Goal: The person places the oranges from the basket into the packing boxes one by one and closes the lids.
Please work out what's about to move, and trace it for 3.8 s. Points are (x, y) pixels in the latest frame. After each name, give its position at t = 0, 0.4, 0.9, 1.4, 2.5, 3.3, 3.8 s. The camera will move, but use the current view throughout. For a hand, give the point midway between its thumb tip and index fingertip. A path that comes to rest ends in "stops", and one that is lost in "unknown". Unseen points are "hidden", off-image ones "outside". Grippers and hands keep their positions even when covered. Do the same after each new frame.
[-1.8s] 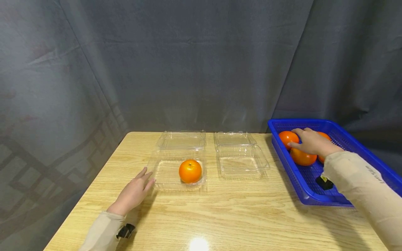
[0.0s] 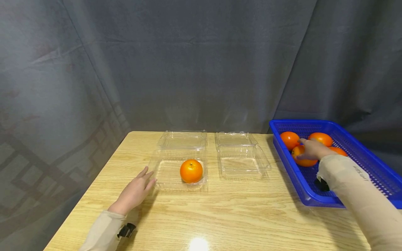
orange: (305, 156) (305, 156) (304, 156) hidden (307, 148) (308, 145) (308, 142)

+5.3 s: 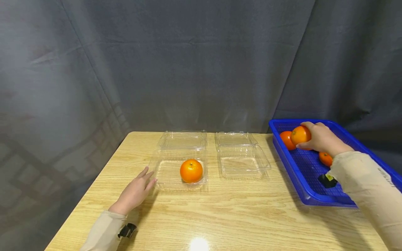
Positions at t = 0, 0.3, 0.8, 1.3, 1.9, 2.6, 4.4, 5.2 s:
orange: (302, 137) (300, 137) (296, 136) (292, 136) (289, 136) (285, 136) (275, 139) (269, 141)
right hand: (304, 136) (303, 135) (299, 134) (295, 135) (292, 135) (287, 136) (276, 139) (270, 141)

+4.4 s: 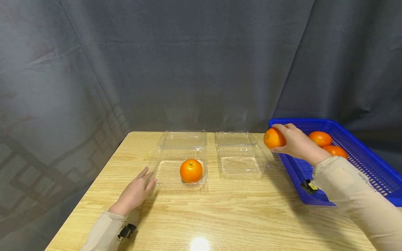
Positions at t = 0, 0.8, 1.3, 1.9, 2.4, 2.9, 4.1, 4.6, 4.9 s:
orange: (274, 139) (269, 140) (266, 142) (262, 143) (259, 144) (255, 146) (241, 149) (237, 151) (234, 152)
right hand: (276, 139) (270, 140) (266, 141) (263, 143) (260, 145) (255, 147) (242, 150) (237, 152) (233, 153)

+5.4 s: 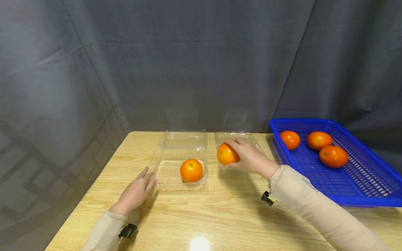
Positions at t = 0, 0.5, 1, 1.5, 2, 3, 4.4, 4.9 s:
orange: (228, 154) (222, 156) (218, 157) (211, 158) (206, 160) (191, 165) (171, 170) (169, 168)
right hand: (227, 155) (221, 156) (216, 158) (210, 159) (204, 161) (188, 166) (168, 171) (166, 169)

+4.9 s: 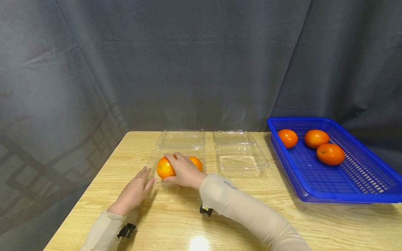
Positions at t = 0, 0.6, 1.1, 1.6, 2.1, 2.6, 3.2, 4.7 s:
right hand: (164, 169) (163, 169) (162, 170) (163, 171) (163, 171) (170, 170) (188, 166) (226, 150)

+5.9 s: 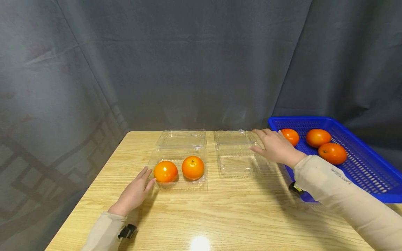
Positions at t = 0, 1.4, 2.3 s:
right hand: (256, 139) (285, 131) (306, 130)

